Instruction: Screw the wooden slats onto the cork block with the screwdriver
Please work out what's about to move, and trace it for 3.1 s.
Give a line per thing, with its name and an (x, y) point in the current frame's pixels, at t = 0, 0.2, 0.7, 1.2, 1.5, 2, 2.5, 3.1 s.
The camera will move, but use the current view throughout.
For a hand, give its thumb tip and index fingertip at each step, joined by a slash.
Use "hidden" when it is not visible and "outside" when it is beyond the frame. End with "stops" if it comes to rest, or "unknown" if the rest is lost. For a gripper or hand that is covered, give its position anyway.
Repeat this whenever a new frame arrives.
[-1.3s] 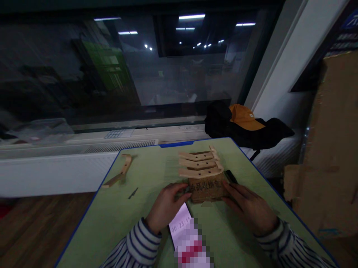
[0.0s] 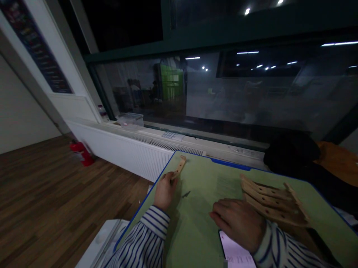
curved wooden slat with two holes: (180, 168) (182, 166) (181, 167) (193, 167) (220, 181) (284, 220) (283, 215) (289, 219)
left hand: (177, 178)/(176, 174) (174, 173)/(174, 172) (171, 171)/(170, 172) (184, 183)/(184, 177) (208, 205)/(216, 198) (258, 210)/(252, 193) (265, 205)/(256, 196) (293, 261)/(281, 220)
right hand: (214, 212)/(218, 219) (213, 209)/(217, 216) (239, 218)/(234, 220) (257, 222)/(241, 221) (252, 219)/(238, 204) (309, 227)/(294, 221) (338, 216)/(311, 222) (302, 244)/(296, 229)

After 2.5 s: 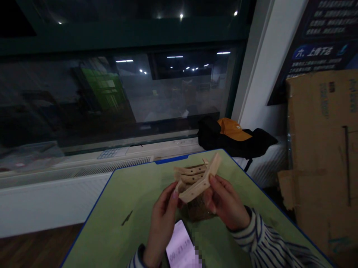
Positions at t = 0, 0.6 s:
left hand: (178, 191)/(178, 184) (195, 227)/(185, 198)
right hand: (210, 175)/(204, 186) (197, 210)/(192, 200)

